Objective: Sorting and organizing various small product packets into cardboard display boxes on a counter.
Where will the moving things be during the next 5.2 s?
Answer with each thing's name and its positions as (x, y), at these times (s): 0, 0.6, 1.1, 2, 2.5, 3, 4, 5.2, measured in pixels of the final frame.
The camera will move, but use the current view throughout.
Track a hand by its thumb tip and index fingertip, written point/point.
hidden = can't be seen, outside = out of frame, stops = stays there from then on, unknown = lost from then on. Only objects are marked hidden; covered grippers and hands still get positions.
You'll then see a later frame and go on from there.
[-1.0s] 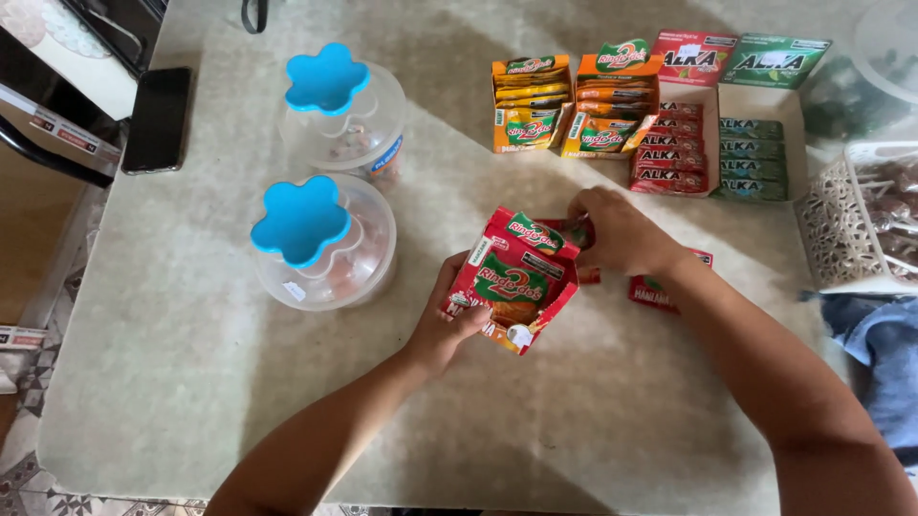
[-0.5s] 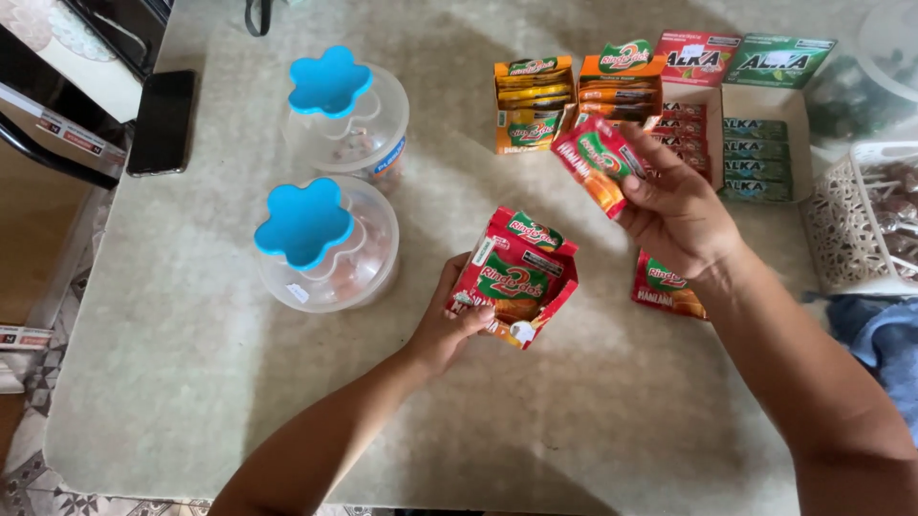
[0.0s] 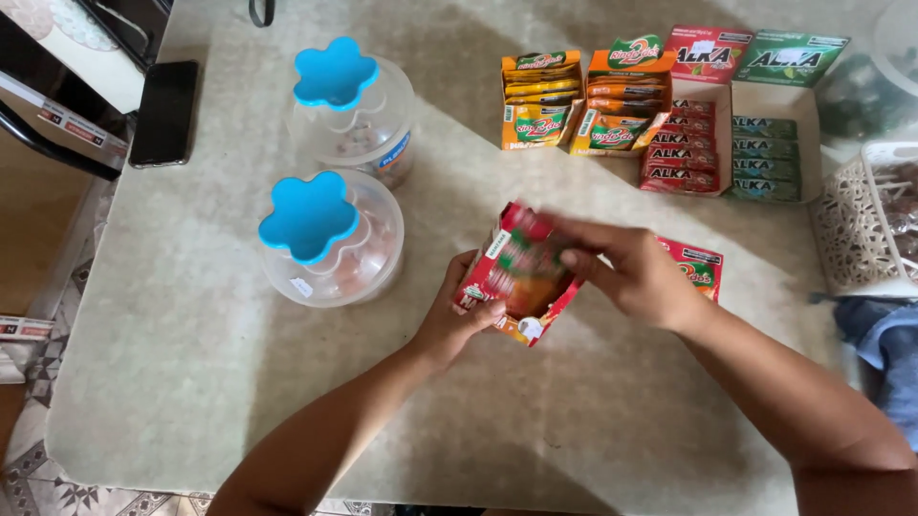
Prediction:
red cardboard display box: (516, 277) (521, 273) (518, 265) (518, 274) (502, 282) (492, 272) (537, 260) (467, 153)
red drink powder packet: (691, 272) (691, 272) (672, 199) (528, 259) (510, 271) hidden hidden hidden
left hand: (502, 302)/(487, 256) (499, 301)/(488, 261) (497, 296)/(487, 253) (504, 291)/(482, 250) (494, 295)/(477, 250) (491, 290)/(478, 248) (515, 299)/(464, 225) (492, 288)/(427, 223)
right hand: (557, 255)/(536, 223) (677, 278)/(674, 210) (681, 220)/(673, 179) (548, 262)/(519, 195) (522, 291)/(502, 213) (492, 293)/(473, 181) (538, 304)/(567, 197) (507, 182)/(508, 124)

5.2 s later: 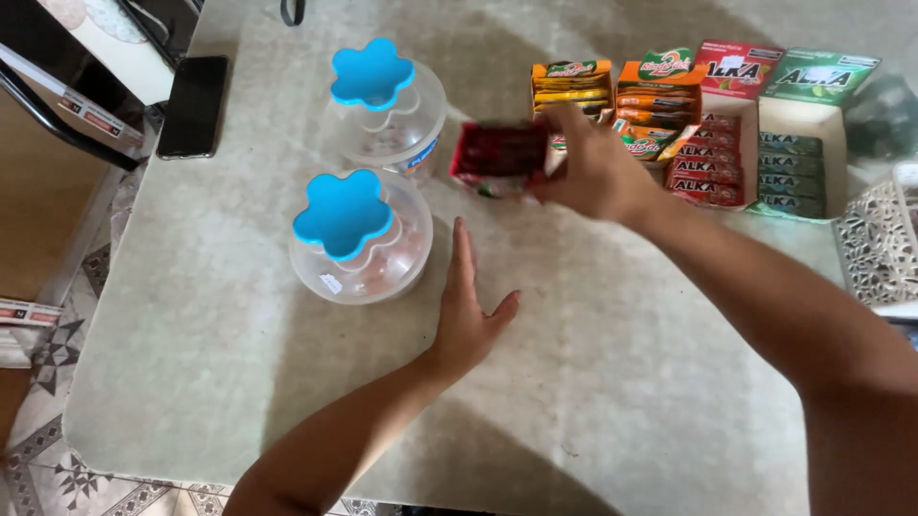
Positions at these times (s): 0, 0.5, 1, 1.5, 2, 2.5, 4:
red cardboard display box: (501, 156) (475, 127) (479, 124) (490, 129) (486, 122) (485, 130) (485, 130)
left hand: (516, 291)/(457, 224) (517, 288)/(469, 226) (517, 292)/(478, 231) (520, 294)/(490, 233) (518, 297)/(495, 238) (525, 302)/(511, 248) (361, 273)/(333, 188)
right hand: (537, 187)/(541, 129) (511, 151)/(504, 91) (508, 145)/(521, 79) (511, 151)/(523, 86) (488, 144)/(534, 92) (445, 146)/(449, 36) (879, 440)/(883, 376)

